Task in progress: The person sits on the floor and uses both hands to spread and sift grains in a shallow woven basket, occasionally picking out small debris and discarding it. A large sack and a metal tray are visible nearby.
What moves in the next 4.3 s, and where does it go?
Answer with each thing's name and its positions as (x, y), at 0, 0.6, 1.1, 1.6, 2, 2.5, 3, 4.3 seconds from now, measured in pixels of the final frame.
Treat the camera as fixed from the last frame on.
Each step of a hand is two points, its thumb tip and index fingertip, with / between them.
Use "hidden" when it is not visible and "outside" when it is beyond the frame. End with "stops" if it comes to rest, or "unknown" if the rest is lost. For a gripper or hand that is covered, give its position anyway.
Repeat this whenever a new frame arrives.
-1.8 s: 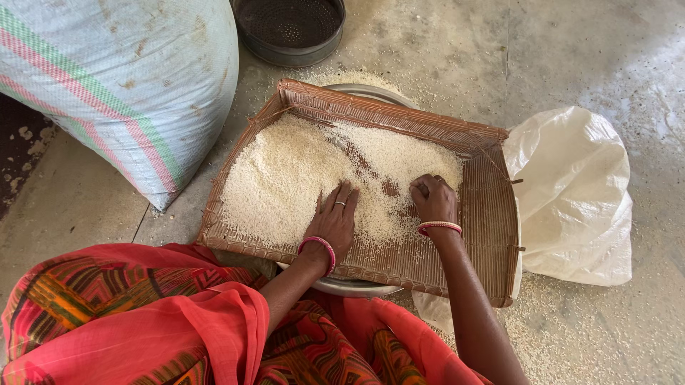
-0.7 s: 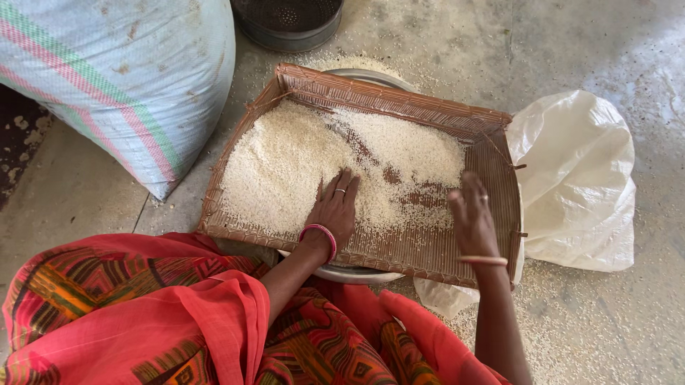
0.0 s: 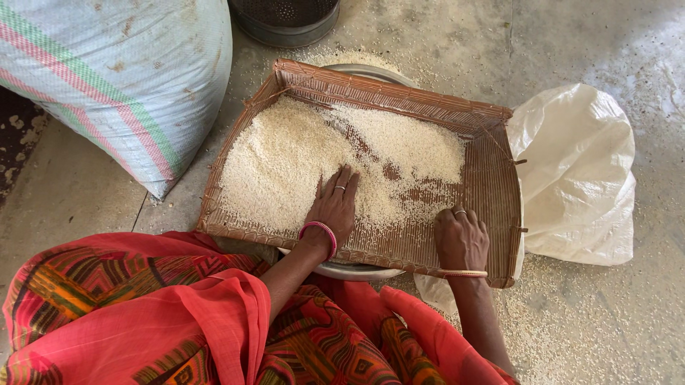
white rice grains: (326, 163) (326, 163) (326, 163) (326, 163) (326, 163) (330, 167) (333, 162) (344, 163)
left hand: (345, 204)/(353, 172) (345, 202)/(352, 171) (346, 201)/(352, 171) (344, 202)/(350, 174) (344, 204)/(353, 174) (348, 201)/(347, 167) (380, 239)/(370, 236) (403, 224)/(404, 187)
right hand: (438, 218)/(444, 219) (446, 219)/(449, 218) (443, 215)/(442, 224) (443, 218)/(442, 219) (432, 213)/(434, 219) (415, 234)/(458, 202) (389, 216)/(385, 172) (407, 205)/(410, 184)

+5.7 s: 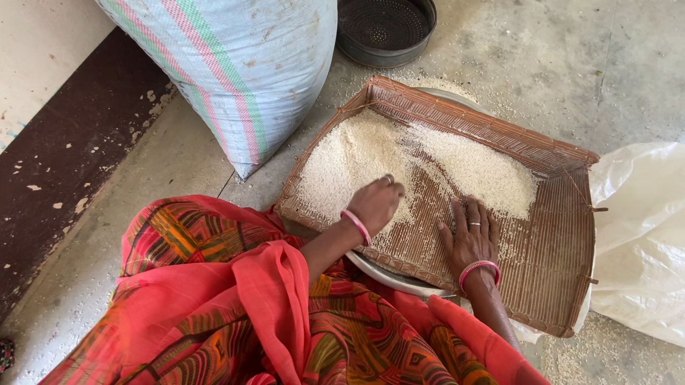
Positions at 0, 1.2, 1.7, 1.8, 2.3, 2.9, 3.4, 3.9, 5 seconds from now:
white rice grains: (396, 173) (399, 173) (394, 165) (394, 163) (389, 165) (379, 163) stops
left hand: (388, 188)/(394, 189) (390, 150)/(389, 142) (399, 213)/(406, 193) (401, 219)/(411, 193) (389, 160)/(392, 134) (400, 204)/(413, 195) (398, 195)/(409, 191) (396, 196)/(408, 193) (394, 199)/(404, 198)
right hand: (441, 224)/(458, 199) (442, 223)/(459, 197) (441, 224)/(458, 199) (441, 224)/(458, 199) (439, 226)/(456, 200) (403, 132)/(400, 131) (373, 118)/(368, 110) (377, 126)/(376, 122) (380, 130)/(382, 129)

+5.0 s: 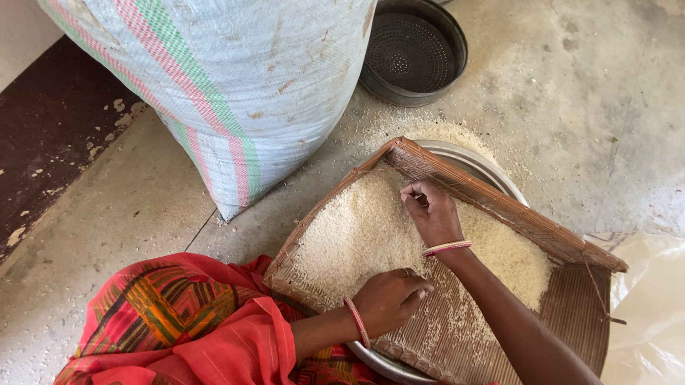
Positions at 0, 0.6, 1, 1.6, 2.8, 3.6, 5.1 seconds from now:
left hand: (418, 295)/(427, 290) (420, 301)/(427, 299) (422, 306)/(430, 302) (418, 307)/(425, 305) (416, 306)/(424, 302) (414, 306)/(421, 301) (408, 304)/(418, 298)
right hand: (404, 198)/(404, 195) (429, 253)/(426, 258) (539, 235)/(533, 237) (439, 211)/(434, 201) (436, 221)/(435, 226) (554, 251)/(548, 254) (558, 308)/(546, 282)

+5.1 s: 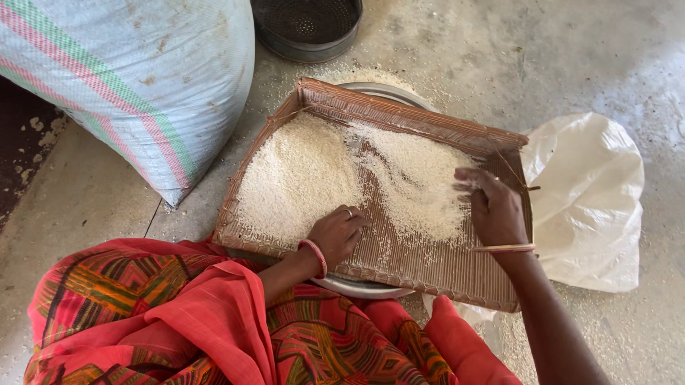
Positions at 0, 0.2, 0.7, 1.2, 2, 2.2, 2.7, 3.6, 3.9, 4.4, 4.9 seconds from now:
white rice grains: (340, 180) (343, 179) (342, 182) (354, 178) (354, 179) (356, 176) (355, 183) stops
left hand: (358, 232)/(367, 225) (361, 233)/(369, 225) (407, 208)/(402, 177) (359, 216)/(362, 197) (345, 191)/(352, 181) (345, 183)/(351, 174) (341, 176)/(349, 170) (335, 173)/(345, 169) (334, 174)/(345, 171) (317, 129)/(365, 141) (293, 115)/(359, 116)
right hand: (478, 191)/(462, 172) (478, 197)/(471, 183) (427, 249)/(461, 213) (376, 229)/(388, 188) (362, 212)/(397, 176) (378, 198)/(391, 172) (363, 203)/(363, 194) (357, 203)/(360, 195) (378, 195)/(382, 197) (330, 184)/(339, 183) (325, 193)/(328, 181)

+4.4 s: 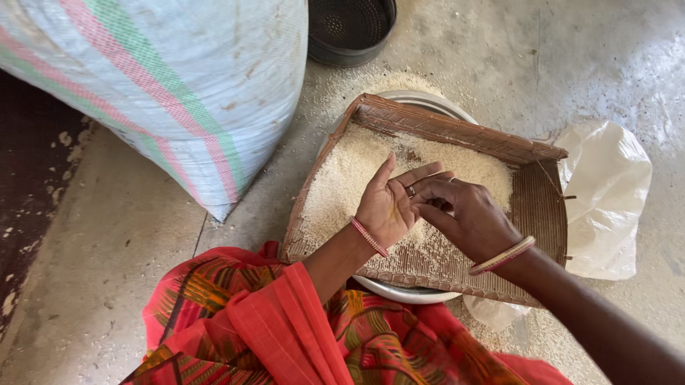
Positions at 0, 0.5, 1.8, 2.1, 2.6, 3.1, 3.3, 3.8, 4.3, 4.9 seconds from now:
white rice grains: (385, 190) (385, 190) (385, 190) (385, 190) (398, 197) (400, 192) (399, 195) (401, 192) (401, 192) (391, 192)
left hand: (389, 153)/(441, 166) (385, 146)/(451, 149) (399, 138)/(429, 152) (385, 120)/(405, 123) (375, 115)/(399, 123) (375, 118)/(395, 127) (374, 119)/(394, 126) (376, 121)/(396, 133) (384, 127)/(404, 142) (376, 127)/(394, 141)
right hand: (416, 211)/(417, 207) (421, 224)/(420, 211) (621, 157)/(607, 152) (450, 216)/(471, 200) (396, 199)/(430, 175) (381, 200)/(370, 191) (435, 221)/(422, 216) (440, 235)/(443, 223) (432, 223)/(431, 215) (441, 180)/(452, 164)

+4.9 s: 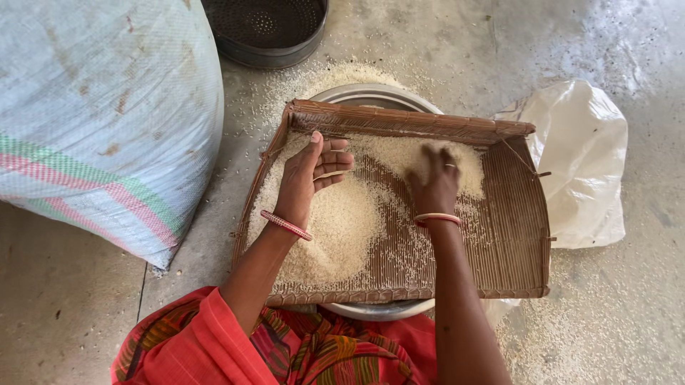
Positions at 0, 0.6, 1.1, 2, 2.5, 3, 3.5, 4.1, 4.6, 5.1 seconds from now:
left hand: (315, 136)/(345, 145) (363, 161)/(380, 172) (374, 171)/(386, 179) (372, 173)/(381, 180) (373, 172)/(381, 181) (374, 173)/(382, 180) (374, 173)/(381, 181) (367, 168)/(376, 175) (362, 163)/(373, 168) (346, 151)/(360, 159)
right hand: (413, 175)/(422, 155) (516, 181)/(498, 181) (417, 240)/(419, 238) (561, 188)/(561, 183) (453, 208)/(450, 203) (443, 204)/(444, 205) (446, 207)/(444, 213) (394, 204)/(400, 181) (402, 187)/(387, 177) (416, 237)/(459, 215)

